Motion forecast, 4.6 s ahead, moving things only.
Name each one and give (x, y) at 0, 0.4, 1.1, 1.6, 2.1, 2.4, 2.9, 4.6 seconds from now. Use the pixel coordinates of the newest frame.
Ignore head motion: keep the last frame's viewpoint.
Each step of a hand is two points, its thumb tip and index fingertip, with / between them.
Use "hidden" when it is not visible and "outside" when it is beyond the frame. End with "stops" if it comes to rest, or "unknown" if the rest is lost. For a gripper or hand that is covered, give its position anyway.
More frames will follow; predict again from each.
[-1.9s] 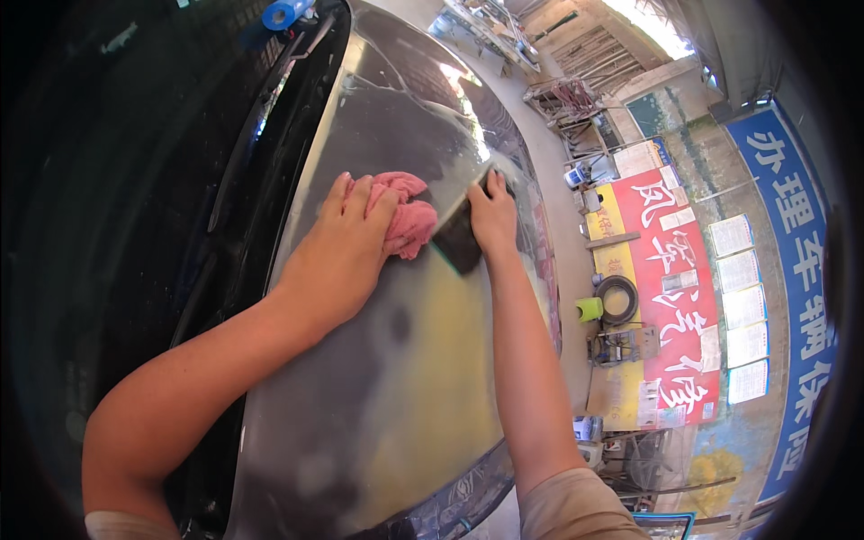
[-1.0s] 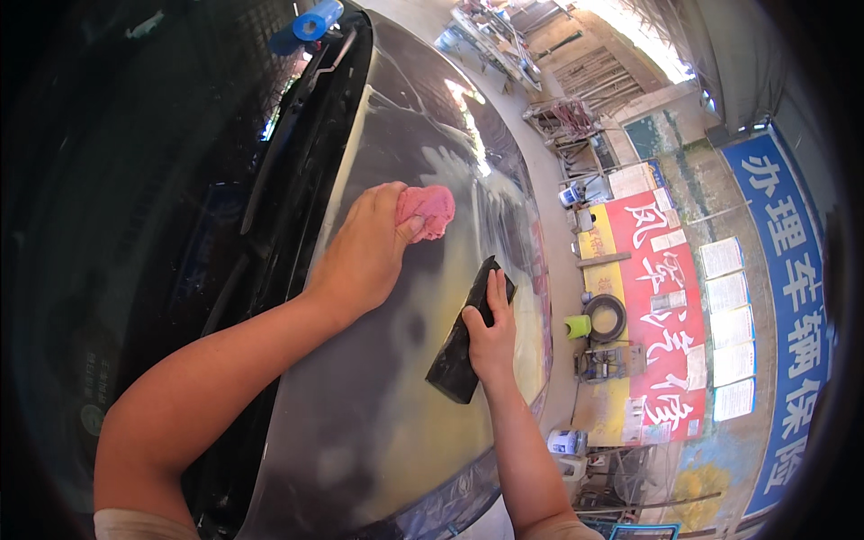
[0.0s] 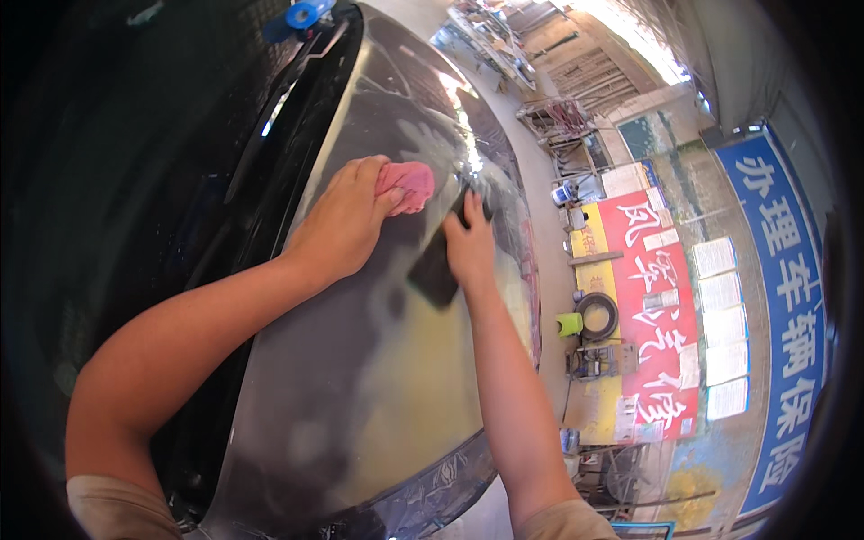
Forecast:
pink cloth rag: (406, 186) (415, 192) (418, 196) (414, 197) (403, 191) (404, 194) (401, 202) (420, 392)
long black sanding block: (448, 250) (446, 248) (474, 241) (489, 293) (483, 314) (480, 284) (477, 240) (533, 461)
left hand: (392, 188)/(380, 160) (399, 193)/(387, 166) (404, 197)/(392, 169) (404, 201)/(396, 173) (397, 201)/(390, 167) (394, 205)/(388, 172) (397, 244)/(400, 196) (418, 411)/(421, 406)
right hand: (447, 216)/(471, 193) (443, 209)/(457, 192) (484, 208)/(506, 205) (505, 257)/(525, 253) (497, 281)/(520, 278) (495, 251)/(515, 250) (491, 210)/(513, 216) (550, 458)/(540, 436)

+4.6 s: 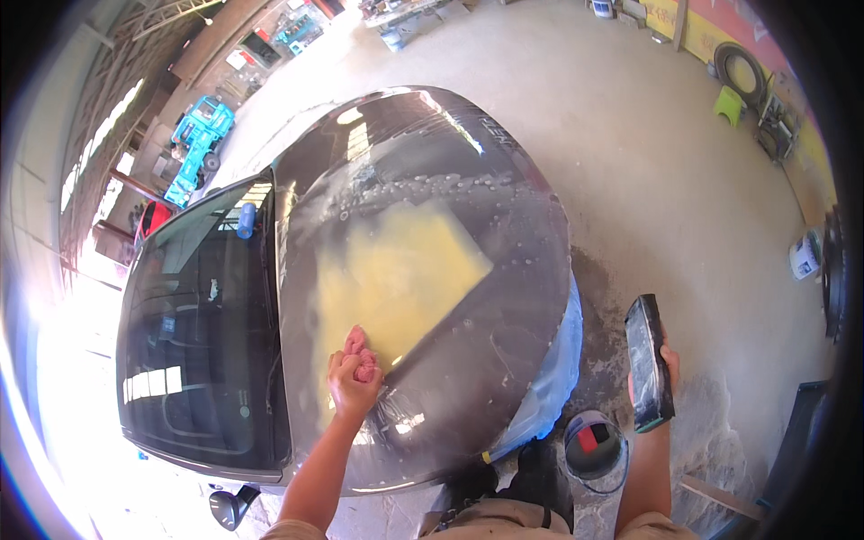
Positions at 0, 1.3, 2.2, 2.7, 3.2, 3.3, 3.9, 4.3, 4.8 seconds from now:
pink cloth rag: (358, 355) (536, 416) (573, 439) (580, 443) (574, 446) (576, 448) (587, 453) (595, 457) (629, 423)
long black sanding block: (648, 362) (552, 492) (604, 484) (576, 471) (562, 471) (567, 471) (572, 472) (594, 482) (658, 450)
left hand: (377, 367)/(367, 363) (521, 398)/(555, 399) (403, 271)/(381, 247) (442, 413)/(423, 370) unknown
right hand: (668, 348)/(652, 318) (569, 499)/(557, 449) (616, 475)/(601, 464) (576, 458)/(575, 452) (563, 453)/(564, 456) (567, 450)/(569, 451) (569, 457)/(567, 460) (602, 471)/(590, 468) (680, 441)/(651, 428)

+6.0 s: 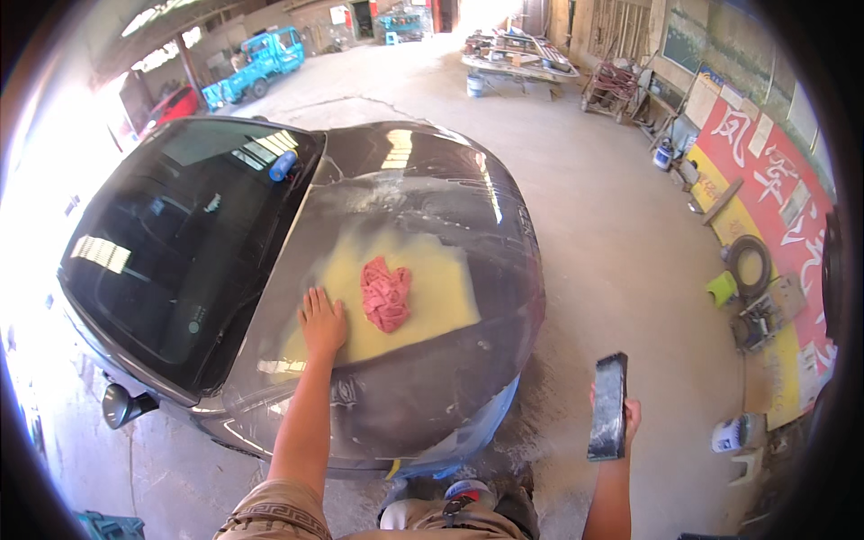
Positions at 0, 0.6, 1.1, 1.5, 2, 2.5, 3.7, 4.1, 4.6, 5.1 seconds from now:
long black sanding block: (609, 406) (649, 419) (659, 358) (622, 265) (546, 212) (487, 238) (435, 235) (412, 311) (431, 292) (434, 294)
left hand: (339, 304)/(318, 289) (367, 328)/(333, 327) (364, 307)/(328, 310) (347, 289)/(315, 297) (410, 300)/(379, 311) (486, 298)/(461, 306) (436, 402)/(423, 430) (433, 389)/(420, 419) (432, 381)/(420, 413) (433, 381)/(421, 412)
right hand: (629, 397)/(605, 384) (663, 407)/(647, 403) (670, 344)/(659, 348) (627, 247)/(609, 256) (545, 193)/(530, 210) (487, 244)/(459, 230) (432, 251)/(396, 233) (406, 327)/(364, 322) (425, 310)/(388, 314) (430, 308)/(393, 313)

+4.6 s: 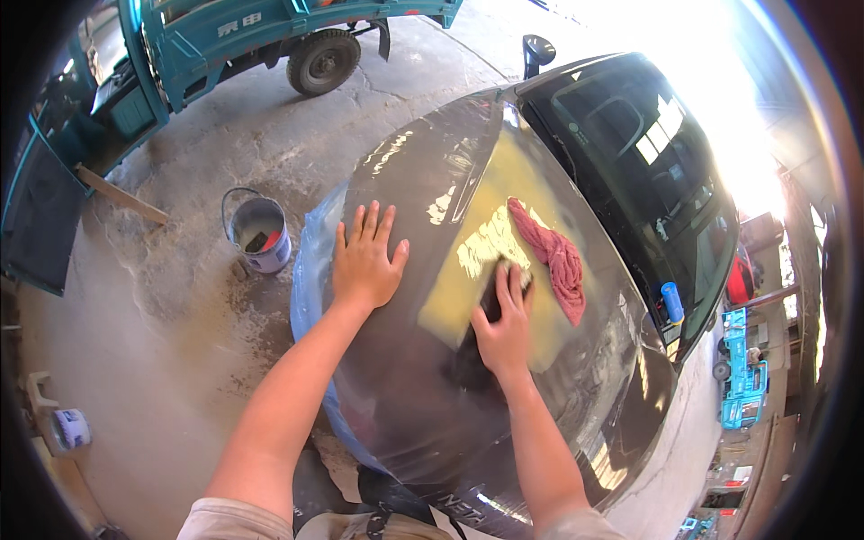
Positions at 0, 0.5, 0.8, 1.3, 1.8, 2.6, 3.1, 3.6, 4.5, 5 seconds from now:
long black sanding block: (489, 327) (485, 326) (468, 270) (462, 278) (459, 290) (462, 296) (458, 304) (461, 307) (456, 332) (464, 315)
right hand: (476, 302)/(502, 260) (474, 307)/(500, 263) (457, 253)/(486, 216) (452, 265)/(482, 228) (449, 281)/(480, 240) (454, 278)/(485, 239) (451, 287)/(482, 248) (455, 291)/(486, 254) (446, 307)/(480, 271) (457, 291)/(490, 258)

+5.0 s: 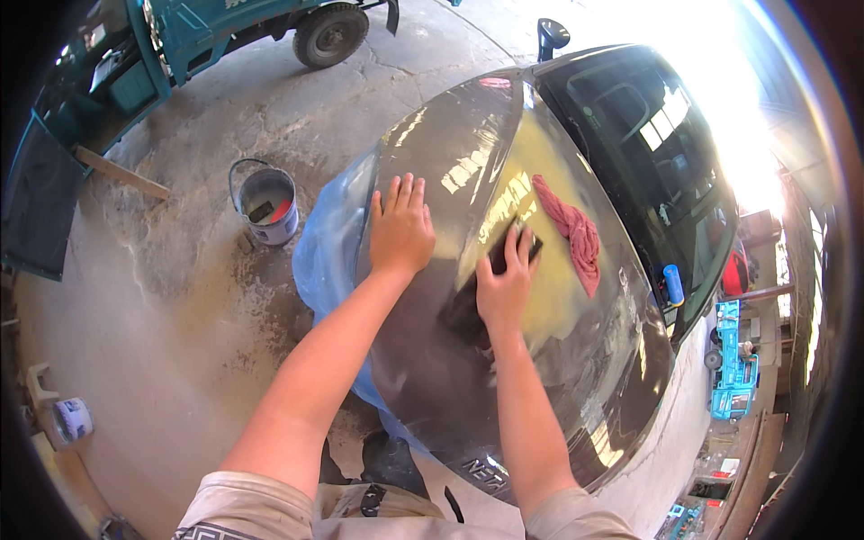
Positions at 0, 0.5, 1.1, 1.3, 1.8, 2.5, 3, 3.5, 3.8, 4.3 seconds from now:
long black sanding block: (490, 282) (485, 268) (484, 251) (495, 308) (500, 304) (499, 231) (527, 278) (518, 294) (488, 222) (506, 252)
left hand: (426, 208)/(420, 180) (424, 206)/(421, 180) (423, 207)/(421, 186) (417, 205)/(412, 183) (423, 206)/(412, 176) (437, 210)/(425, 176) (431, 209)/(419, 175) (424, 208)/(412, 174) (414, 203)/(403, 170) (525, 255)/(509, 216)
right hand: (484, 259)/(515, 228) (481, 242)/(513, 215) (477, 233)/(509, 205) (486, 284)/(517, 252) (489, 281)/(516, 247) (499, 209)/(523, 184) (522, 259)/(547, 230) (514, 273)/(538, 242) (477, 196)/(508, 177) (550, 228)/(559, 211)

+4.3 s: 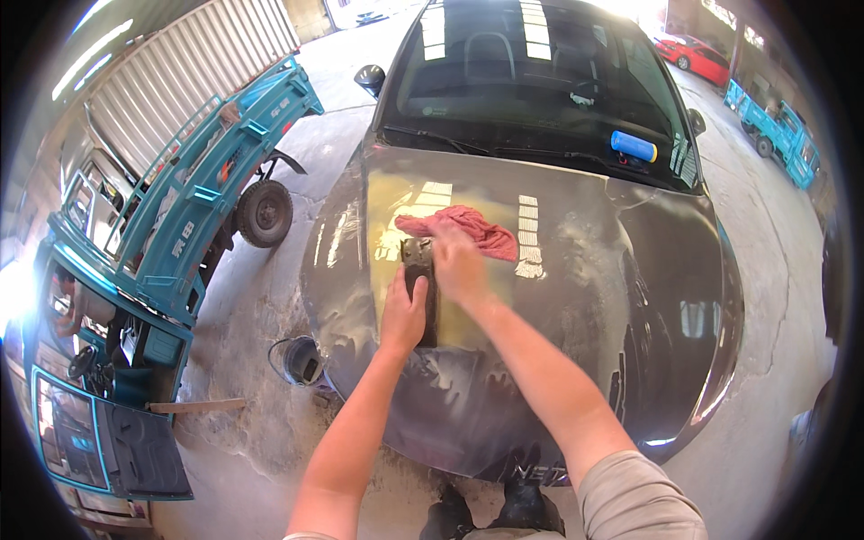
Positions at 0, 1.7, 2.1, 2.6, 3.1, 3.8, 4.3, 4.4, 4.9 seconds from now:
pink cloth rag: (470, 229) (555, 227) stops
long black sanding block: (419, 292) (480, 291) (492, 328) (479, 323) (481, 322) (463, 316) (461, 326) (418, 284) (432, 301)
left hand: (428, 284)/(404, 265) (501, 277)/(484, 256) (511, 311)/(497, 283) (496, 306)/(482, 280) (497, 306)/(483, 281) (475, 294)/(460, 272) (474, 310)/(456, 287) (439, 266)/(418, 254) (451, 276)/(431, 262)
right hand: (431, 247)/(435, 225) (557, 242)/(568, 223) stops

